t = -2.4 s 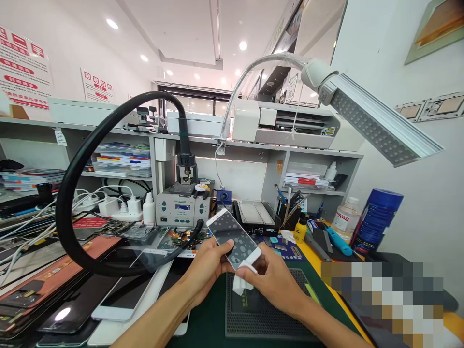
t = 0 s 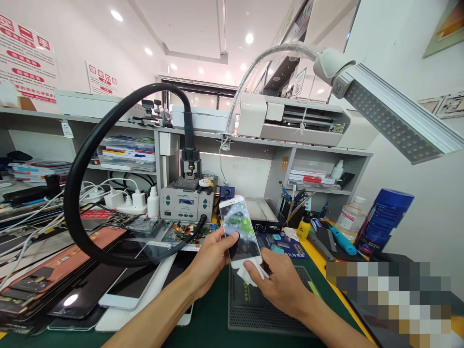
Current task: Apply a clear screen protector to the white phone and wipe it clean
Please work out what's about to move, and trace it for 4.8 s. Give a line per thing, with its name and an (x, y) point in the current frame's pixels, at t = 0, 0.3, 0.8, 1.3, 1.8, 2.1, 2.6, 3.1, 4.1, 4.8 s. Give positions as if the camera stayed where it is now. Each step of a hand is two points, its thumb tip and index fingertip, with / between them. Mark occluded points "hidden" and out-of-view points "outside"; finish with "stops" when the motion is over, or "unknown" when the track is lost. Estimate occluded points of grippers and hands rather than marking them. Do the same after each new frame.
white smartphone: (241, 231) (244, 232) (243, 234) (244, 238) (242, 237) (241, 237) (242, 239) (245, 241) (240, 238) (250, 257)
white cleaning wipe: (248, 275) (248, 270) (253, 273) (250, 276) (239, 280) (237, 281) (249, 277) (264, 280) (255, 281) (266, 258)
left hand: (240, 232)/(245, 225) (247, 238)/(249, 230) (244, 236)/(248, 232) (246, 239)/(248, 240) (245, 239)/(243, 240) (244, 239)/(243, 239) (243, 239)/(245, 241) (246, 242)/(250, 241) (239, 235)/(243, 233) (252, 251)/(260, 244)
right hand: (249, 263)/(262, 274) (246, 263)/(254, 265) (250, 258)/(251, 275) (244, 264)/(254, 273) (233, 268)/(241, 259) (233, 275)/(242, 261) (243, 267)/(246, 271) (255, 272)/(256, 288) (249, 267)/(250, 282) (262, 246)/(255, 243)

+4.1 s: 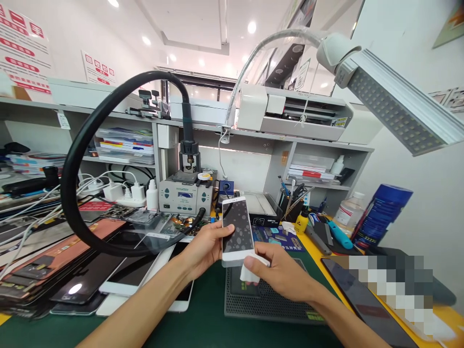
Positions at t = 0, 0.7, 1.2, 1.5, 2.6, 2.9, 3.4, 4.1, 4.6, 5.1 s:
white smartphone: (238, 230) (246, 248) (249, 255) (245, 251) (237, 216) (232, 222) (236, 224) (234, 224) (232, 226) (237, 238)
white cleaning wipe: (251, 271) (262, 249) (272, 231) (271, 232) (261, 243) (250, 259) (250, 260) (251, 253) (249, 261) (241, 284)
left hand: (236, 227)/(240, 226) (248, 242)/(257, 236) (252, 252)/(253, 253) (247, 245)/(247, 249) (222, 217)/(221, 213) (232, 221)/(231, 219) (235, 223)/(239, 219) (234, 222)/(237, 219) (231, 220)/(234, 215) (238, 227)/(244, 223)
right hand: (246, 258)/(246, 271) (259, 238)/(252, 235) (268, 221)/(263, 231) (267, 220)/(263, 235) (256, 231)/(255, 242) (247, 245)/(248, 256) (246, 245)/(249, 260) (252, 238)/(252, 249) (249, 248)/(245, 267) (238, 276)/(241, 292)

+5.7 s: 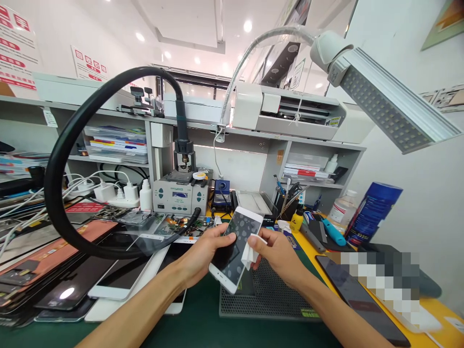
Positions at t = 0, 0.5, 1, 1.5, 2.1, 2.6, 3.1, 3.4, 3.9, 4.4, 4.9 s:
white smartphone: (236, 247) (236, 251) (236, 248) (233, 221) (231, 224) (227, 225) (227, 227) stops
white cleaning wipe: (251, 251) (261, 236) (262, 233) (259, 241) (246, 259) (243, 261) (249, 259) (250, 254) (249, 253) (247, 256) (234, 263)
left hand: (239, 233)/(246, 228) (241, 236)/(247, 231) (238, 240)/(239, 239) (221, 224)/(221, 220) (229, 222)/(234, 221) (231, 223)/(237, 224) (233, 227)/(238, 223) (233, 228)/(238, 226) (229, 223)/(233, 221) (227, 221)/(229, 223) (225, 224)/(223, 223)
right hand: (248, 239)/(251, 250) (260, 223)/(257, 233) (261, 220)/(257, 235) (256, 226)/(256, 233) (242, 242)/(244, 258) (243, 243)/(239, 267) (245, 241)/(250, 239) (249, 236)/(253, 245) (250, 232)/(248, 249) (245, 239)/(241, 247) (233, 249)/(239, 243)

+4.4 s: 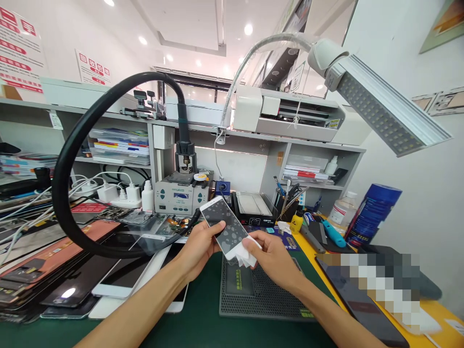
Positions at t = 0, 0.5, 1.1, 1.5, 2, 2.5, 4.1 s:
white smartphone: (225, 227) (224, 228) (228, 232) (227, 231) (227, 233) (234, 238) (241, 254)
white cleaning wipe: (246, 256) (233, 263) (240, 258) (244, 258) (241, 277) (245, 262) (259, 243)
left hand: (227, 222)/(229, 223) (225, 224)/(223, 224) (228, 227)/(229, 225) (227, 224)/(228, 223) (232, 226)/(232, 221) (237, 230)/(241, 222) unknown
right hand: (245, 240)/(241, 248) (233, 250)/(239, 244) (241, 243)/(248, 256) (245, 244)/(242, 267) (235, 258)/(251, 281) (243, 247)/(245, 246) (256, 229)/(255, 234)

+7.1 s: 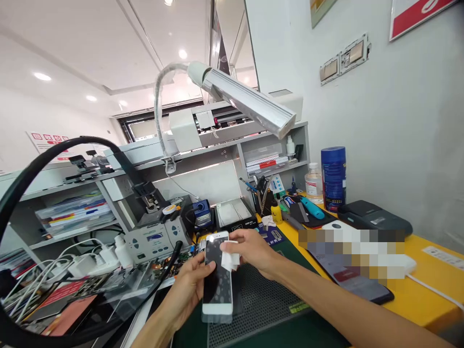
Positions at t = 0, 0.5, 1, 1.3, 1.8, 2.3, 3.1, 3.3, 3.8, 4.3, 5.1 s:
white smartphone: (218, 276) (212, 284) (214, 272) (213, 248) (198, 247) (194, 253) (196, 254) (196, 255) (197, 256) (207, 267) (215, 277)
white cleaning wipe: (230, 258) (227, 259) (233, 244) (239, 239) (223, 268) (218, 281) (218, 269) (218, 265) (214, 288) (220, 284) (228, 250)
left hand: (219, 260)/(220, 249) (212, 265)/(217, 249) (208, 257)/(217, 260) (204, 259)/(207, 254) (180, 250)/(184, 243) (200, 255)/(198, 253) (200, 257)/(202, 248) (200, 256)/(202, 251) (196, 253)/(201, 243) (202, 260)/(212, 250) (211, 271)/(220, 258)
right hand: (220, 246)/(223, 244) (218, 248)/(220, 244) (226, 229)/(230, 243) (233, 226)/(235, 235) (216, 250)/(225, 259) (206, 269)/(217, 271) (213, 252)/(222, 262) (215, 248)/(222, 264) (207, 269)/(219, 291) (211, 271)/(230, 276) (223, 235)/(227, 249)

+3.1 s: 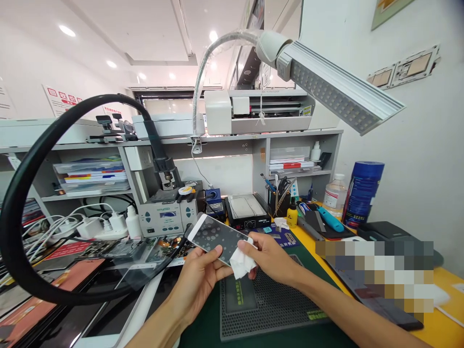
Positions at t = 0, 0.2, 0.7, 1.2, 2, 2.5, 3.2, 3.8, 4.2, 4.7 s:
white smartphone: (220, 242) (219, 243) (221, 244) (231, 257) (238, 269) (231, 267) (221, 234) (218, 237) stops
white cleaning wipe: (242, 261) (243, 257) (238, 280) (244, 277) (252, 244) (253, 247) (247, 254) (239, 260) (237, 262) (236, 258)
left hand: (226, 245)/(227, 237) (225, 244)/(225, 239) (220, 240)/(223, 231) (229, 249)/(236, 240) (239, 262)/(245, 250) (227, 252)/(233, 255) (211, 239)/(212, 238) (219, 241)/(217, 238) (219, 242)/(216, 238) (217, 243)/(219, 243)
right hand: (240, 243)/(244, 254) (243, 239)/(244, 256) (234, 259)/(241, 283) (236, 261)/(253, 271) (249, 227)/(249, 243) (248, 230)/(251, 243) (242, 235)/(245, 250) (239, 237)/(237, 263) (231, 252)/(234, 258) (231, 255)/(235, 260)

